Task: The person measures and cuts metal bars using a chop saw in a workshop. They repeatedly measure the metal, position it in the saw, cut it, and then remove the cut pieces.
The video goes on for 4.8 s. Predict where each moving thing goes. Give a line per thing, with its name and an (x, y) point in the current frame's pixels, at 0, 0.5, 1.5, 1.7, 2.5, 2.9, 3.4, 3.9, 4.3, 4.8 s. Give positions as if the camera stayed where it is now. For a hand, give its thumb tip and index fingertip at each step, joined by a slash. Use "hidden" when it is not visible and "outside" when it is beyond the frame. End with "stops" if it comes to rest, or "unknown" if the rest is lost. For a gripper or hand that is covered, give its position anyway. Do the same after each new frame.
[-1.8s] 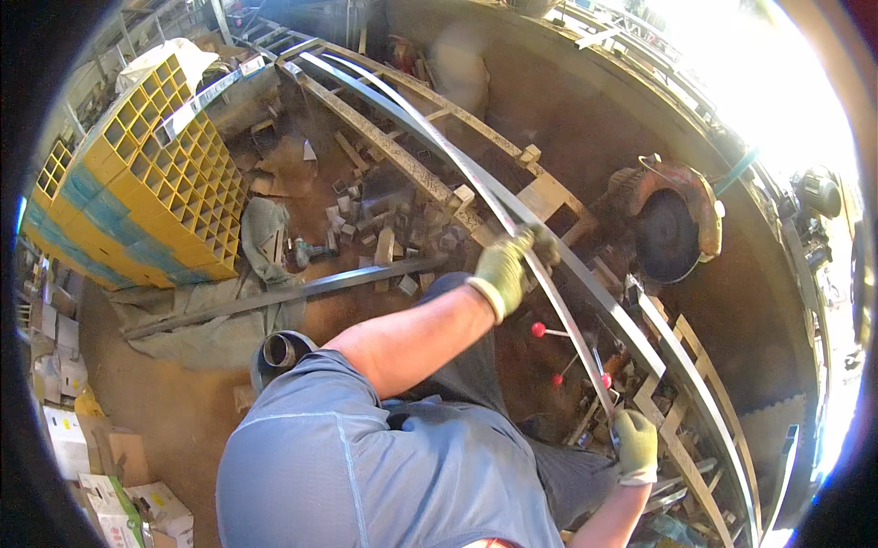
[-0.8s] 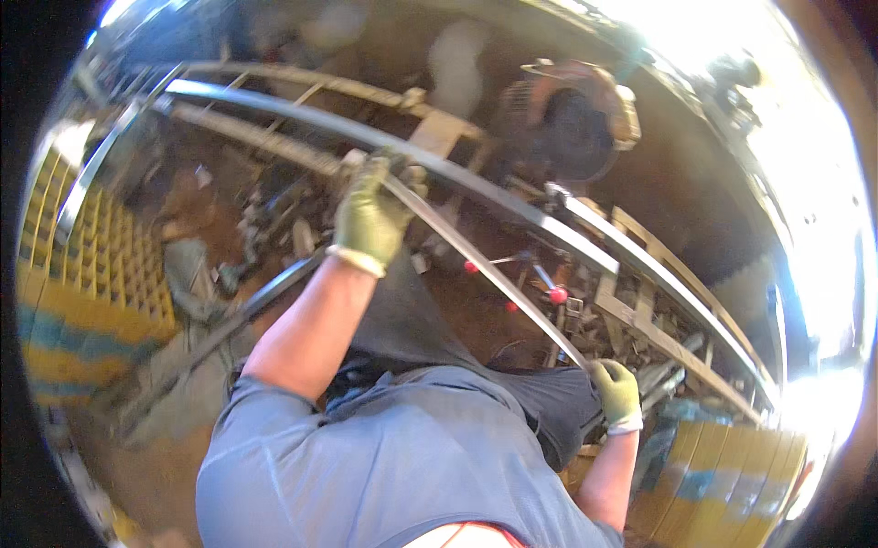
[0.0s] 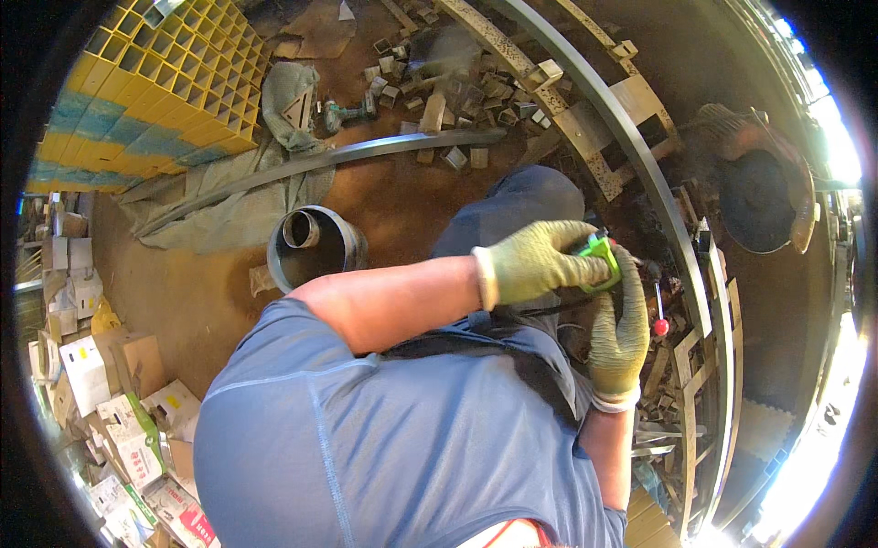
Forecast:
green tape measure: (597, 260) (437, 159) (481, 109) stops
shorter square steel tube: (601, 96) (601, 96) (601, 96) (601, 96) (598, 102) (582, 59) (581, 67) (635, 34) outside (187, 250)
left hand: (608, 273)/(614, 254) (443, 155)/(438, 155) (491, 127)/(480, 130) (499, 108)/(504, 114) (632, 136)/(623, 143) (663, 153)/(650, 166) (584, 77)/(595, 89) (691, 100)/(694, 86) unknown
right hand: (605, 294)/(619, 254) (630, 311)/(633, 289) (611, 296)/(610, 281) (619, 289)/(621, 275) (640, 306)/(649, 292) (698, 288)/(723, 273) (689, 388)/(714, 374) (674, 436)/(697, 426) (692, 404)/(716, 393) (700, 362)/(730, 341)

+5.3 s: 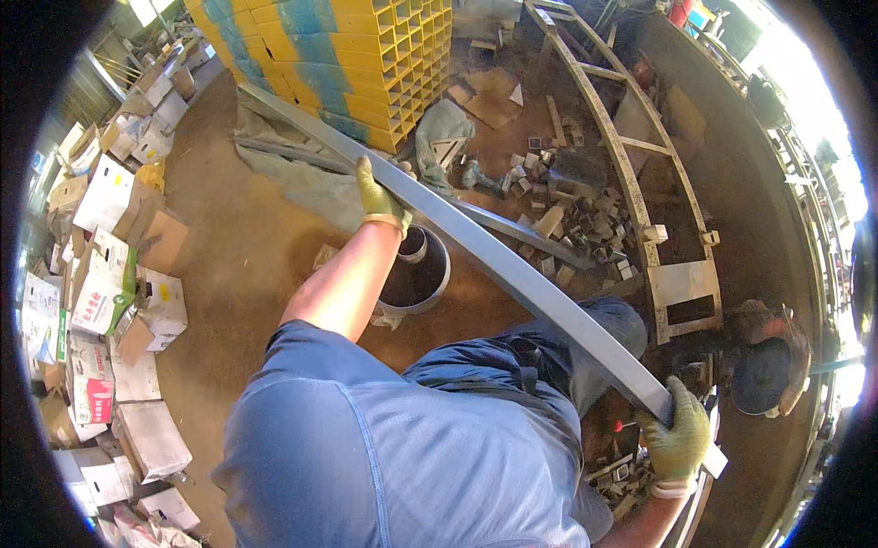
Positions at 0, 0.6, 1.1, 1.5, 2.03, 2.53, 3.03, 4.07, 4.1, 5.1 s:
green tape measure: (585, 237) (585, 237) (585, 237) (585, 237) (585, 237) (585, 237) (584, 242) (614, 237) (617, 236) hidden
shorter square steel tube: (428, 205) (391, 196) (446, 197) (467, 191) (471, 197) stops
left hand: (353, 159)/(381, 161) (340, 171)/(355, 170) (479, 219)/(486, 222) (498, 201)/(498, 210) (497, 207)/(500, 210) (522, 247)/(516, 244) (580, 253)/(577, 237) (594, 251)/(607, 245) (595, 251)/(609, 244) (711, 396)/(723, 402)
right hand: (640, 415)/(674, 380) (556, 313)/(583, 287) (522, 257)/(539, 236) (576, 269)/(585, 248) (656, 361)/(663, 347) (649, 388)/(656, 376) (643, 379)/(651, 365) (643, 355)/(647, 346) (643, 354)/(647, 345) (689, 474)/(687, 470)

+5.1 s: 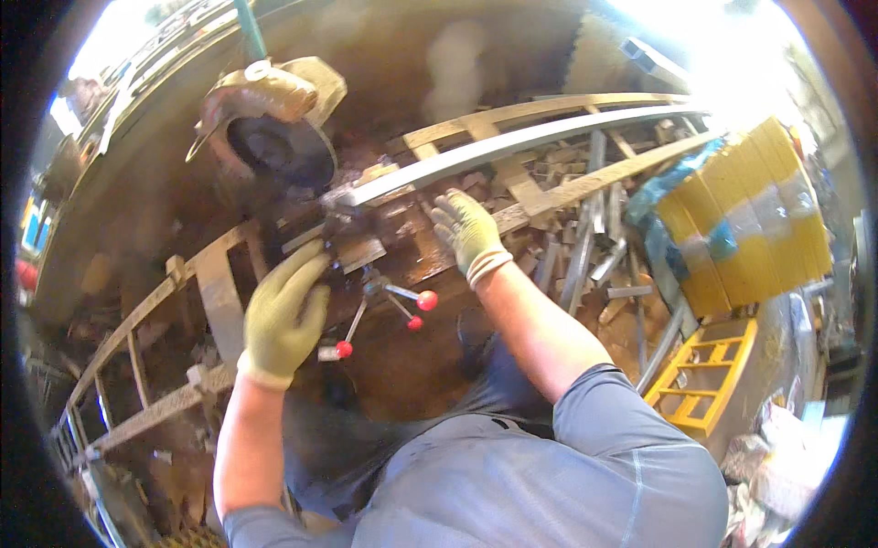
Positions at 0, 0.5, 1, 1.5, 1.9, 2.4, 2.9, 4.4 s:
long square steel tube: (535, 136) (507, 139) (517, 131) (535, 135) (506, 160) (439, 154) (381, 167) (266, 243)
left hand: (318, 287)/(319, 260) (421, 184)/(407, 168) (450, 160)/(438, 154) (453, 158)/(446, 160) (421, 213)/(422, 181) (262, 265)/(260, 234) (208, 296)/(211, 262) (175, 333)/(174, 307)
right hand: (451, 193)/(446, 189) (451, 173)/(433, 178) (483, 164)/(466, 159) (487, 159)/(469, 164) (466, 179)/(447, 189) (427, 194)/(414, 200) (428, 192)/(424, 180) (438, 186)/(434, 169)

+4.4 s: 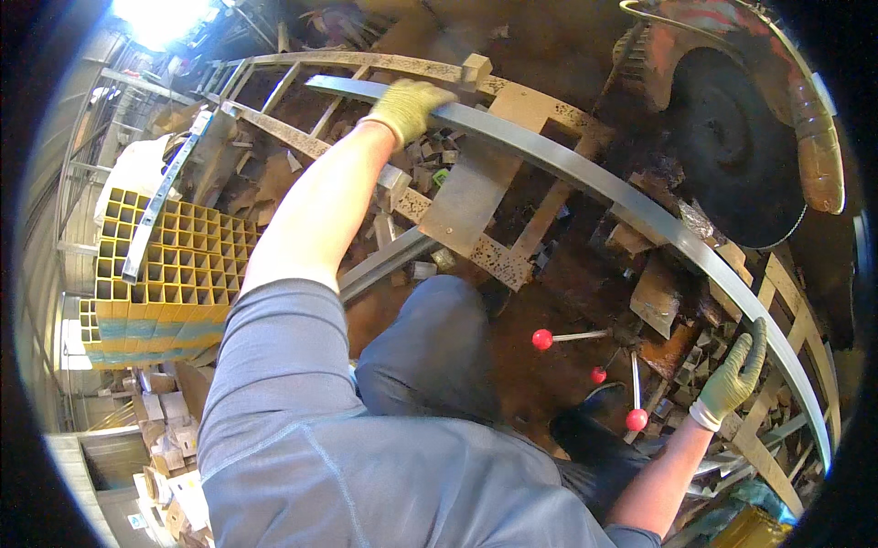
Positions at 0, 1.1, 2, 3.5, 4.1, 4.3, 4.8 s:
long square steel tube: (624, 196) (590, 172) (634, 203) (665, 222) (669, 227) (673, 229) (677, 228)
left hand: (422, 118)/(447, 98) (516, 154)/(547, 131) (527, 160)/(549, 130) (596, 194)/(620, 170) (593, 195)/(615, 167) (593, 196)/(617, 169) (593, 188)/(618, 165)
right hand: (746, 336)/(759, 320) (735, 336)/(751, 316) (722, 324)/(737, 307) (625, 390)/(633, 392) (566, 367)/(580, 359) (629, 402)/(627, 397) (626, 360)/(614, 365)

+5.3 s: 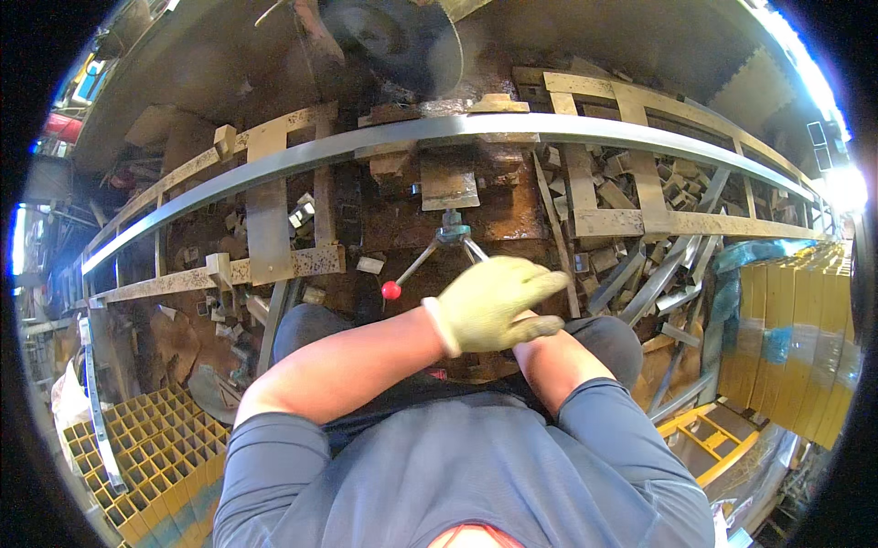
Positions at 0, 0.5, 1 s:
three-spoke vise handle with red knobs: (453, 233) (447, 235) (443, 259)
left hand: (551, 314)/(551, 281) (578, 280)/(556, 289) (454, 218)/(452, 193)
right hand: (474, 263)/(471, 276) (481, 269)/(474, 278) (562, 253)/(550, 256)

